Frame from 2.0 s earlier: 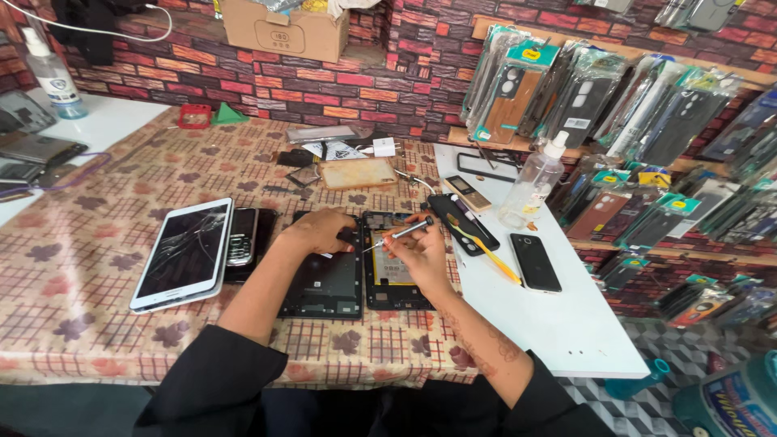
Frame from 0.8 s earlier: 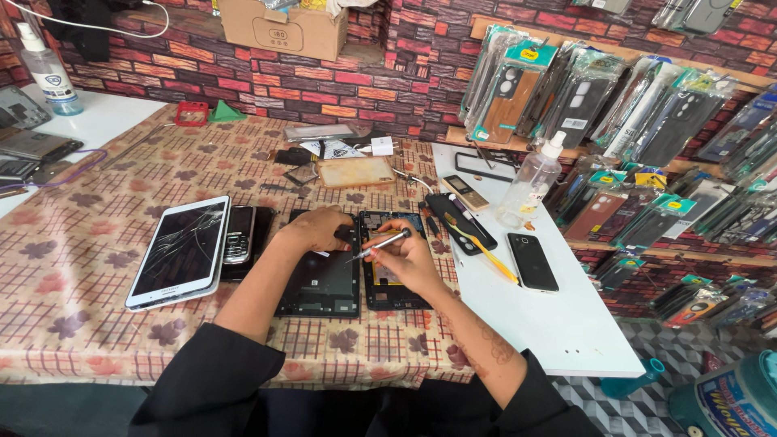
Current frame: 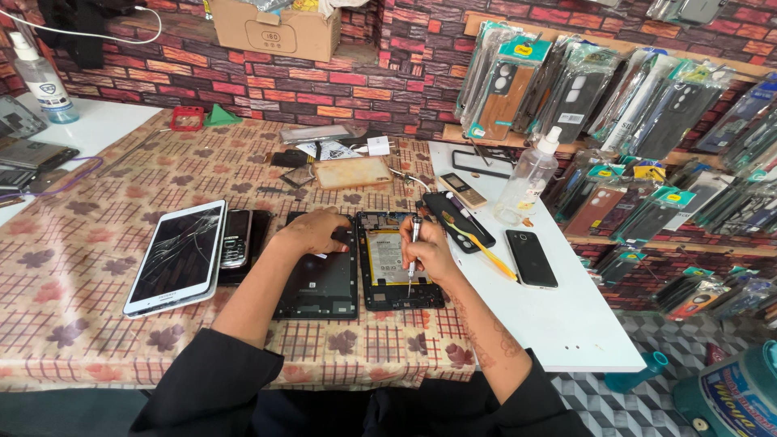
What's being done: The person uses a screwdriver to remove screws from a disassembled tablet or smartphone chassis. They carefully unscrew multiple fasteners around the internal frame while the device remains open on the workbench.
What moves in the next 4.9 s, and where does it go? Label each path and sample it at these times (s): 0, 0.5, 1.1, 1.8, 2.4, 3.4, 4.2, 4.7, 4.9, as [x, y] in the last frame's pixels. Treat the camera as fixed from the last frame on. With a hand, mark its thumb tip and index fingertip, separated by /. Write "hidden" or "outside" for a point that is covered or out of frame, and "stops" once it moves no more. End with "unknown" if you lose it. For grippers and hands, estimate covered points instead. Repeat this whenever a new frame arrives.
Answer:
silver precision screwdriver: [413, 255] [411, 256] [410, 253] [410, 252] [415, 254] [436, 262] [422, 275] [412, 266] [410, 265]
left hand: [346, 253]/[348, 227] [345, 253]/[347, 226] [346, 253]/[348, 227] [395, 285]/[379, 270] [403, 301]/[387, 283] [399, 300]/[395, 282] [395, 302]/[411, 263] [400, 296]/[410, 264] [395, 292]/[407, 270]
right hand: [411, 249]/[407, 242] [408, 248]/[406, 242] [407, 249]/[405, 243] [405, 250]/[403, 245] [412, 249]/[410, 242] [429, 273]/[455, 242] [425, 281]/[437, 251] [405, 287]/[417, 245] [413, 274]/[414, 232]

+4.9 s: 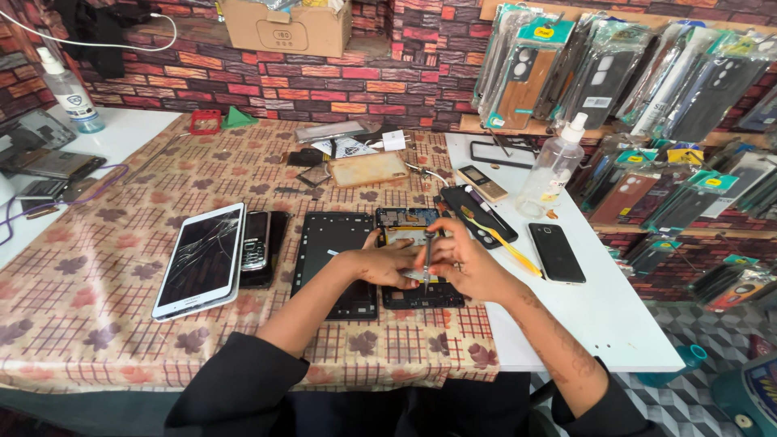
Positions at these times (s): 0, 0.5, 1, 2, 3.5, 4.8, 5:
silver precision screwdriver: [427, 263] [435, 259] [426, 262] [433, 263] [436, 250] [441, 267] [438, 269]
left hand: [413, 290]/[425, 267] [410, 284]/[422, 250] [408, 284]/[420, 251] [358, 261]/[363, 249] [400, 262]/[400, 254] stops
right hand: [431, 272]/[430, 230] [429, 268]/[450, 228] [427, 272]/[435, 241] [423, 278]/[444, 240] [432, 253]/[444, 236] [439, 265]/[450, 244] [437, 267]/[445, 247]

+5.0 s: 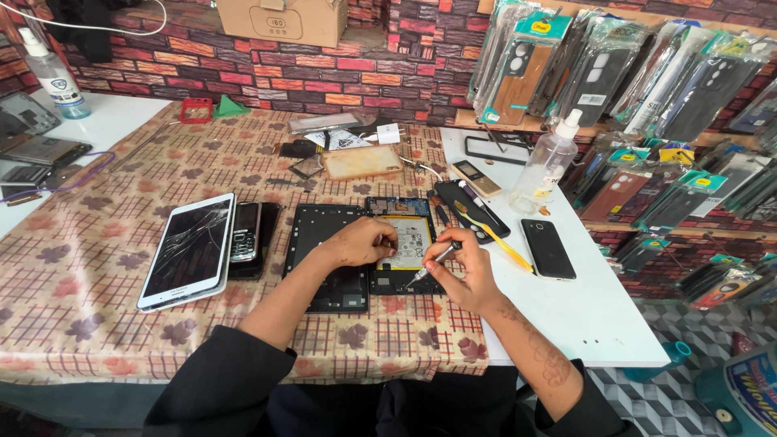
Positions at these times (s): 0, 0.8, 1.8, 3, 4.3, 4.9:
right hand: [431, 261]/[440, 241] [429, 263]/[438, 242] [425, 268]/[436, 239] [411, 277]/[427, 243] [407, 287]/[429, 249] [407, 283]/[431, 246]

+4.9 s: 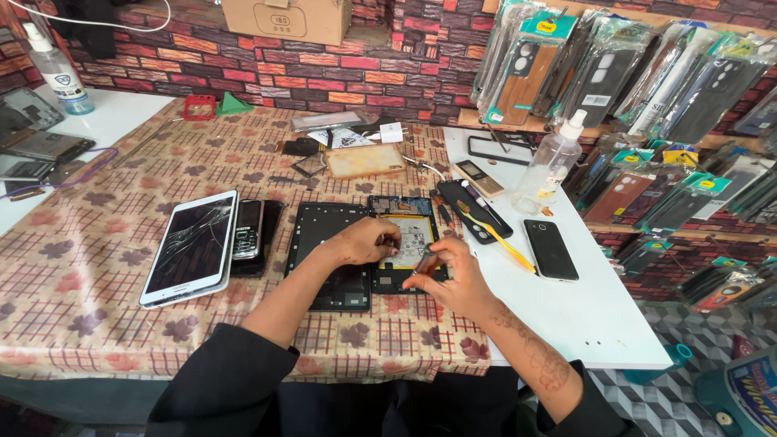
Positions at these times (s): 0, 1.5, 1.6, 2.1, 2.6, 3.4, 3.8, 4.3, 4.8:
silver precision screwdriver: [421, 266] [422, 259] [424, 261] [435, 256] [428, 253] [426, 253] [425, 250] [440, 240] [447, 234]
left hand: [393, 254]/[395, 245] [355, 268]/[359, 258] [355, 268]/[357, 259] [403, 256]/[408, 251] [398, 259]/[398, 249] [398, 260]/[399, 251] [398, 260]/[399, 251] [383, 245]/[378, 231] [388, 249]/[376, 198]
right hand: [409, 282]/[434, 245] [423, 267]/[438, 235] [422, 267]/[440, 236] [429, 259]/[461, 252] [424, 258]/[450, 247] [422, 260]/[448, 243] [422, 259]/[448, 243] [435, 242]/[468, 226] [448, 230]/[472, 218]

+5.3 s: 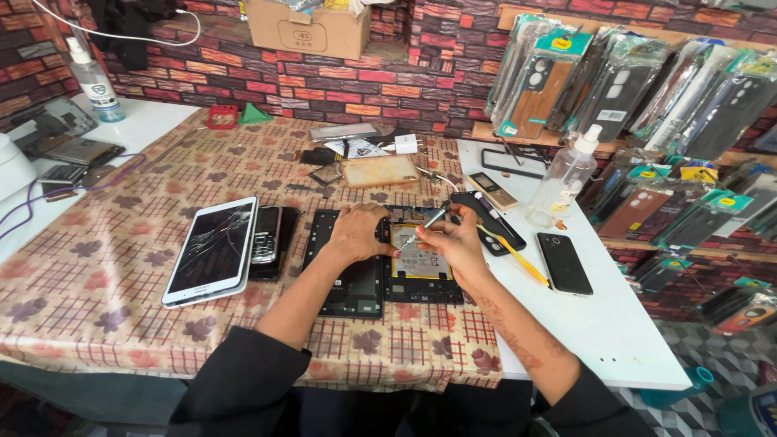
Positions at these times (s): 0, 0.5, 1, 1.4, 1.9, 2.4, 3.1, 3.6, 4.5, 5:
silver precision screwdriver: [421, 229] [423, 239] [445, 239] [452, 253] [453, 256] [449, 256] [470, 267] stops
left hand: [396, 259]/[386, 217] [394, 258]/[391, 233] [394, 257]/[391, 232] [395, 258]/[391, 232] [395, 257]/[390, 234] [396, 258]/[390, 236] [395, 257]/[396, 236] [397, 259]/[399, 238] [427, 316]/[444, 267] [428, 315]/[445, 266]
right hand: [422, 229]/[448, 208] [419, 243]/[443, 219] [443, 240]/[449, 205] [454, 258]/[449, 220] [455, 260]/[449, 222] [453, 265]/[445, 224] [468, 275]/[484, 238] [457, 279]/[488, 248] [463, 280]/[477, 251] [462, 280]/[478, 250]

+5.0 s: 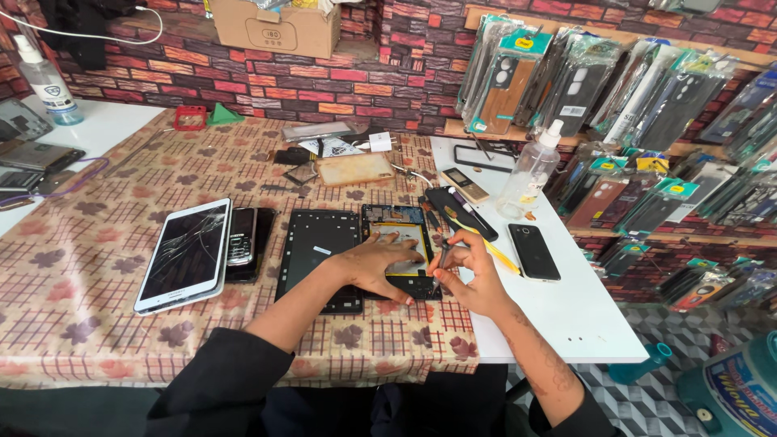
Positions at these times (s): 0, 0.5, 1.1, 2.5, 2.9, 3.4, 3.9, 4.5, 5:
right hand: [436, 272]/[450, 243] [437, 271]/[449, 240] [431, 280]/[446, 240] [438, 276]/[455, 245] [441, 269]/[455, 246] [449, 264]/[463, 252] [447, 269]/[465, 254] [447, 263]/[462, 247] [442, 266]/[457, 244]

